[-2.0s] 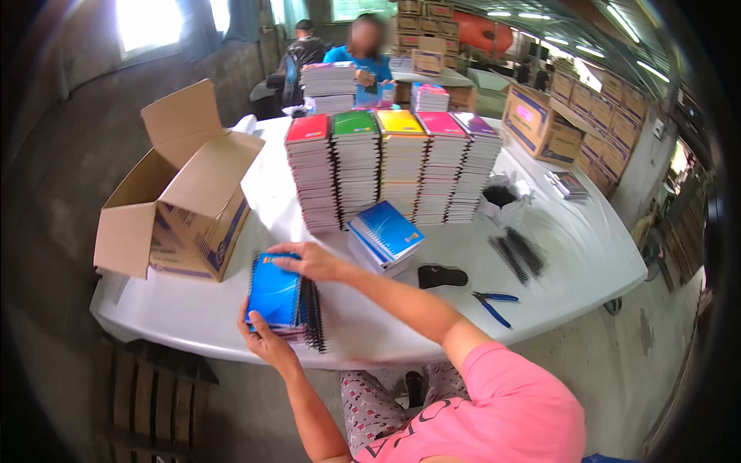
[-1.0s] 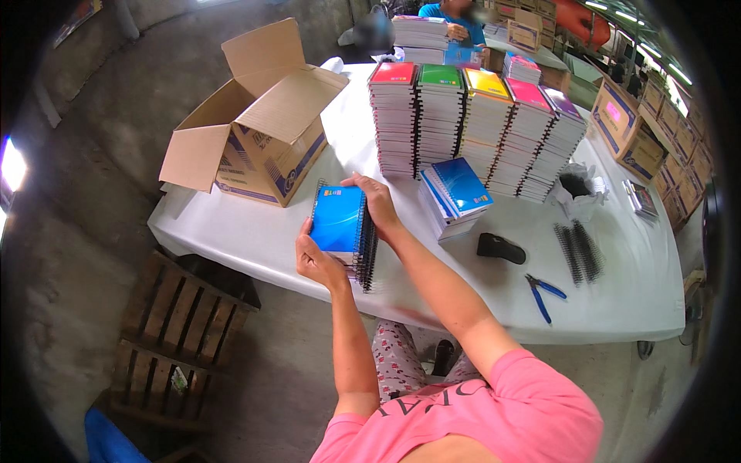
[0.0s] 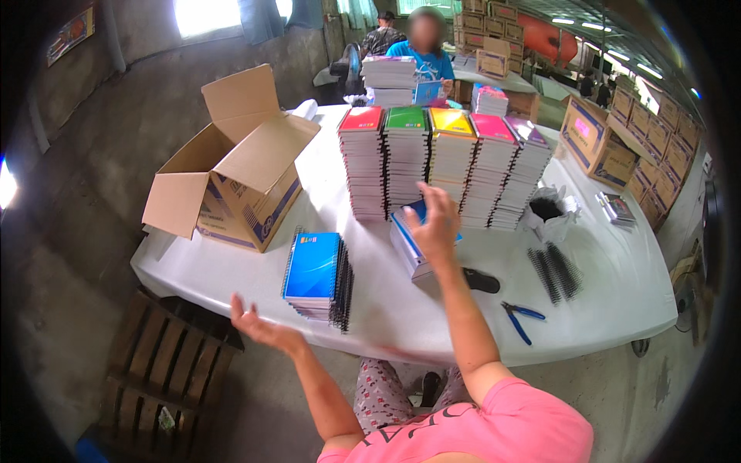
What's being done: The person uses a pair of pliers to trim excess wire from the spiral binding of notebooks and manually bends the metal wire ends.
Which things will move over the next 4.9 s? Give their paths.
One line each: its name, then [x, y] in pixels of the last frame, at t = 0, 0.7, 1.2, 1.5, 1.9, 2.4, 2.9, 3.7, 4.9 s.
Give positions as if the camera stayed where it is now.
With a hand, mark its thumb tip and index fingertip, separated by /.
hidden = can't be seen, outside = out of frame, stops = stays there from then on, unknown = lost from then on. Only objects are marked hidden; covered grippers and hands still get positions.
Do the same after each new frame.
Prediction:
blue spiral notebook: [417, 220] [446, 221] [433, 316] [432, 317] [429, 319] [429, 317] [430, 316] [427, 315] [439, 323]
black spiral wire coil: hidden hidden hidden hidden [547, 258] [470, 318] [471, 316] [466, 316] [482, 335]
left hand: [244, 315]/[234, 296] [418, 269]/[402, 257] [419, 310]/[426, 308] [456, 326]/[433, 312] [449, 319]/[432, 313] [451, 321]/[434, 310] [453, 321]/[436, 310] [455, 320]/[433, 303] [459, 332]/[440, 320]
right hand: [404, 210]/[420, 185] [444, 233]/[463, 217] [536, 272]/[551, 251] [543, 273]/[543, 261] [552, 268]/[546, 245] [463, 317]/[458, 308] [462, 320]/[459, 306] [462, 315]/[462, 304] [488, 294]/[478, 277]

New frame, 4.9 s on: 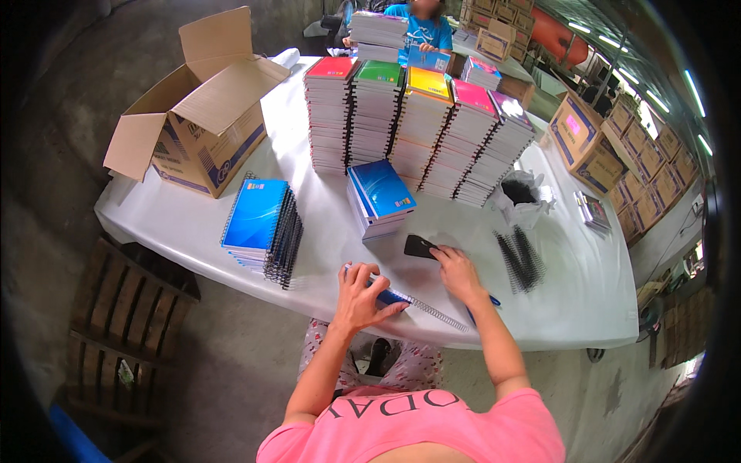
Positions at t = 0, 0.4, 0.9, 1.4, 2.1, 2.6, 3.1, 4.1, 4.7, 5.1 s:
blue spiral notebook: [380, 291] [381, 292] [379, 290] [386, 292] [390, 293] [388, 284] [391, 261] [394, 262] [390, 251] [371, 252]
blue-handled pliers: [493, 300] [493, 300] [493, 300] [493, 300] [493, 300] [472, 291] [483, 297] [463, 296] [411, 313] [447, 293]
flat black rubber pad: [425, 249] [409, 289] [421, 280] [420, 284] [379, 273] [449, 246] stops
black spiral wire coil: [428, 309] [425, 304] [419, 308] [414, 302] [398, 292] [397, 274] [396, 252] [402, 258] [405, 253] [370, 236]
left hand: [404, 303]/[384, 287] [404, 305]/[379, 290] [402, 304]/[373, 283] [396, 299]/[368, 266] [397, 301]/[362, 257] [371, 271]/[368, 272] [373, 269]/[369, 257] [382, 271]/[377, 259] [388, 282]/[386, 269] [338, 262]/[307, 243]
right hand: [440, 267]/[432, 248] [416, 296]/[406, 284] [417, 287]/[410, 278] [413, 286]/[400, 273] [389, 279]/[375, 269] [463, 297]/[479, 266] [527, 229]/[532, 224] [451, 301]/[457, 278] [407, 329]/[401, 302] [440, 300]/[448, 280]

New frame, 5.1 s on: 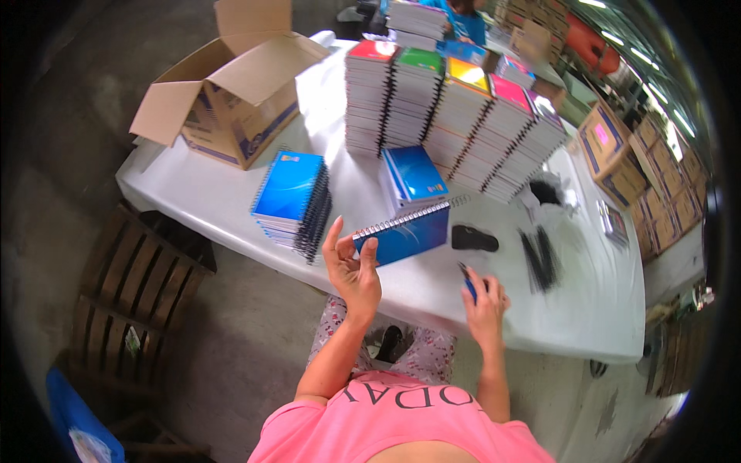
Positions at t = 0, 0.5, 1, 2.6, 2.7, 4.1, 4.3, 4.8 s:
blue spiral notebook: [403, 235] [331, 205] [288, 182] stops
blue spiral notebook: [415, 174] [415, 174] [415, 174] [417, 166] [416, 166] [441, 151] [441, 153] [446, 167]
blue-handled pliers: [470, 285] [497, 288] stops
black spiral wire coil: [405, 218] [320, 188] [272, 168] hidden hidden hidden hidden hidden
left hand: [371, 240]/[342, 218] [297, 232]/[275, 211] [249, 201]/[260, 187] [419, 202]/[398, 180] [420, 204]/[398, 180] [422, 192]/[389, 160] [418, 164]/[419, 157] [430, 186]/[422, 161]
right hand: [463, 292]/[472, 273] [373, 189]/[385, 156] [309, 145]/[312, 143] [433, 177]/[436, 172] [437, 175]/[436, 172] [447, 164]/[456, 160] [454, 166]/[458, 160] [459, 181]/[452, 167]

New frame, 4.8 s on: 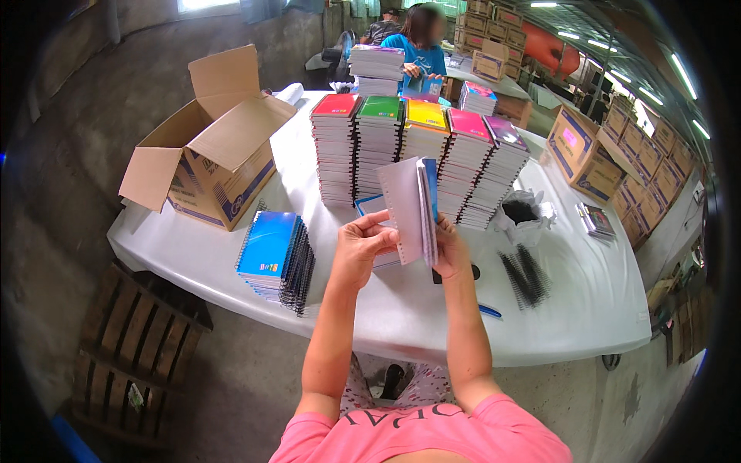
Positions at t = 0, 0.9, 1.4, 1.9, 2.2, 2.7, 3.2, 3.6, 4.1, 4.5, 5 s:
blue spiral notebook: [411, 211] [426, 253] [427, 291] [432, 300] [429, 298] [426, 302] [439, 315] [376, 226] [407, 277] [401, 313] [392, 307]
left hand: [398, 232]/[390, 208] [426, 294]/[407, 204] [419, 363]/[422, 243] [410, 346]/[416, 273] [401, 325]/[413, 276] [410, 323]/[357, 277] [424, 253]/[386, 219] [363, 218]/[339, 200] [387, 291]/[385, 280] [387, 303]/[391, 294] [404, 318]/[389, 302]
right hand: [427, 220]/[420, 208] [430, 264]/[410, 237] [426, 292]/[422, 269] [428, 306]/[428, 289] [419, 310]/[424, 291] [419, 315]/[424, 288] [431, 291]/[437, 282] [402, 227]/[401, 218] [433, 300]/[466, 245] [516, 274]/[518, 254] [532, 266]/[528, 241]

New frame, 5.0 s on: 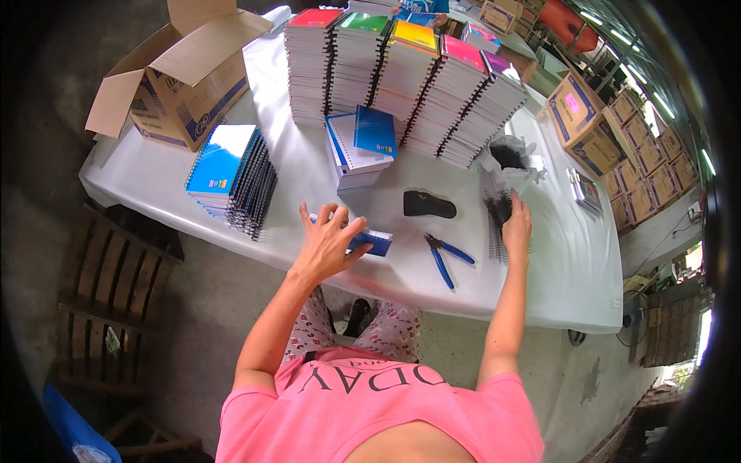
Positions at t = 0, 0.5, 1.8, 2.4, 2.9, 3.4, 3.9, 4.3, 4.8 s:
blue spiral notebook: [357, 236] [355, 242] [357, 245] [358, 252] [365, 249] [367, 249] [373, 251] [368, 241] [364, 212]
blue-handled pliers: [446, 255] [446, 255] [446, 255] [446, 255] [446, 255] [446, 255] [446, 255] [440, 260] [377, 256]
flat black rubber pad: [428, 205] [428, 205] [428, 205] [393, 260] [405, 237] [376, 244] [374, 226] [418, 199] [418, 199]
black spiral wire coil: [505, 214] [423, 247] [400, 255] [411, 272] [405, 266] [395, 259] [383, 249] [377, 232] [369, 214]
left hand: [368, 250]/[354, 230] [389, 251]/[360, 237] [384, 255]/[362, 235] [386, 263]/[359, 241] [385, 264]/[357, 239] [381, 255]/[349, 222] [378, 256]/[342, 218] [355, 235]/[348, 229] [357, 238]/[347, 226]
right hand: [515, 217]/[514, 191] [414, 248]/[413, 240] [407, 250]/[402, 240] [418, 252]/[406, 241] [414, 250]/[407, 239] [402, 234]/[383, 225] [400, 224]/[386, 216] [439, 270]/[450, 249] [372, 277]/[373, 247]

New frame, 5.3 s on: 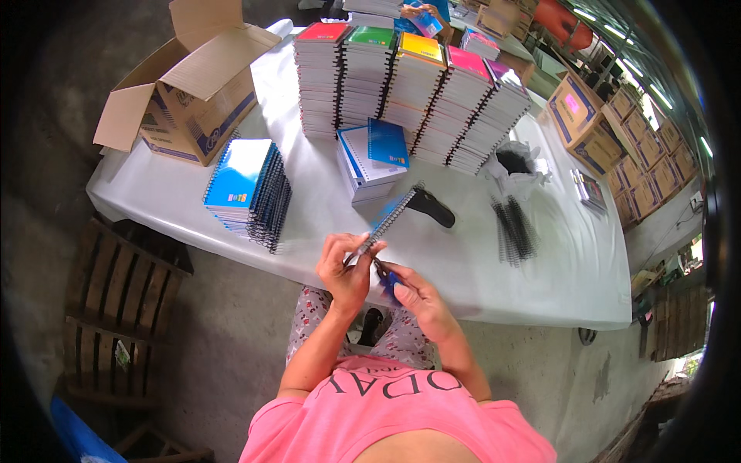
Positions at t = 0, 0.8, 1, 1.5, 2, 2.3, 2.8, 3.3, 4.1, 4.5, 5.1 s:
blue spiral notebook: [381, 226] [260, 173] [275, 128] [238, 175] stops
blue spiral notebook: [381, 147] [381, 147] [381, 147] [381, 147] [381, 147] [389, 152] [390, 211] [373, 243] [369, 239] [370, 237] [382, 244]
blue-handled pliers: [390, 280] [472, 260] stops
black spiral wire coil: [386, 225] [235, 161] [268, 122] [271, 174] hidden hidden hidden hidden hidden hidden hidden
black spiral wire coil: hidden hidden hidden hidden hidden hidden hidden [508, 221] [423, 244] [415, 249] [428, 255]
left hand: [371, 241]/[360, 238] [230, 207]/[218, 214] [208, 196]/[198, 193] [206, 194]/[212, 176] [166, 228]/[165, 209] [349, 219]/[347, 201] [373, 215]/[365, 197] [393, 259]/[376, 232] [397, 249]/[375, 231] [402, 254]/[376, 229] [400, 258]/[375, 233]
right hand: [401, 285]/[386, 271] [305, 145]/[308, 117] [279, 86]/[277, 64] [262, 128]/[260, 111] [370, 119]/[391, 108] [393, 166]/[403, 169] [404, 243]/[419, 206] [510, 221]/[513, 209] [418, 244]/[411, 237] [413, 241]/[405, 230] [439, 218]/[437, 203]

